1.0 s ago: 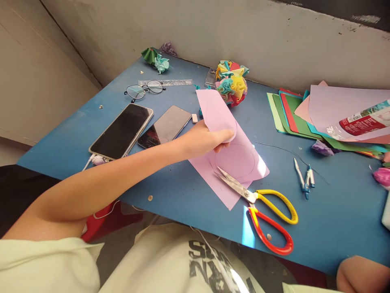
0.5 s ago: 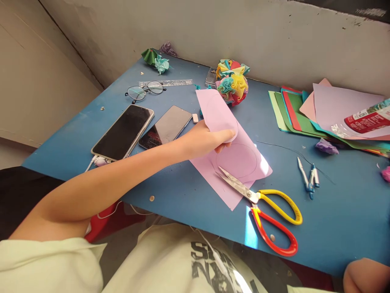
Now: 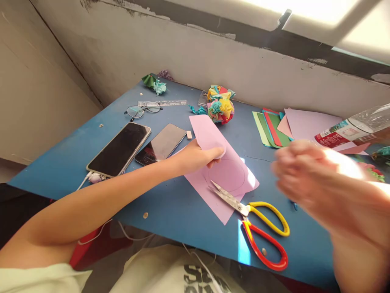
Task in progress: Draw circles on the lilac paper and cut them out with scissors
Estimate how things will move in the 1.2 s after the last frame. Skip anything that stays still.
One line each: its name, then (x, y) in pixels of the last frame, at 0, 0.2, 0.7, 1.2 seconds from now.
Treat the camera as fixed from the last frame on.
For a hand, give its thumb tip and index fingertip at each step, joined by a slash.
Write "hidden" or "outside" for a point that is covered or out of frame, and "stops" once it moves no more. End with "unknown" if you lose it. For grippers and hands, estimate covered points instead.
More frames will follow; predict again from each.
right hand: (293, 165)/(281, 164) (251, 172)/(256, 172) (248, 181)/(260, 184) (258, 202)/(264, 190)

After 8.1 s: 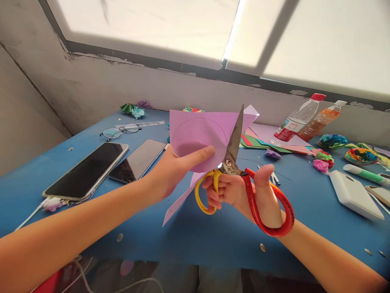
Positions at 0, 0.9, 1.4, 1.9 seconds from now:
lilac paper sheet with drawn circles: (204, 142) (204, 144) (203, 145) (200, 150)

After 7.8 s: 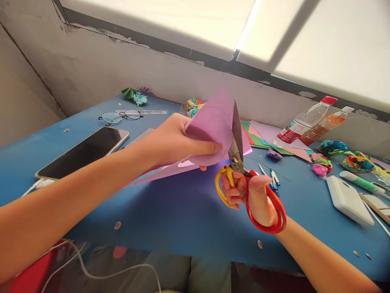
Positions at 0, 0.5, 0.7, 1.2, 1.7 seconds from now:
lilac paper sheet with drawn circles: (208, 134) (212, 133) (213, 132) (205, 121) (204, 124)
scissors with red and yellow handles: hidden (239, 167) (243, 163) (240, 172) (238, 178)

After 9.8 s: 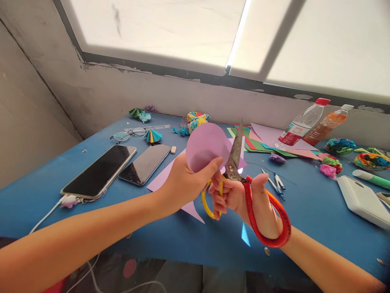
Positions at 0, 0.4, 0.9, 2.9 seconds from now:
left hand: (224, 160)/(219, 178) (224, 158)/(216, 180) (221, 156)/(213, 178) (221, 158)/(212, 172)

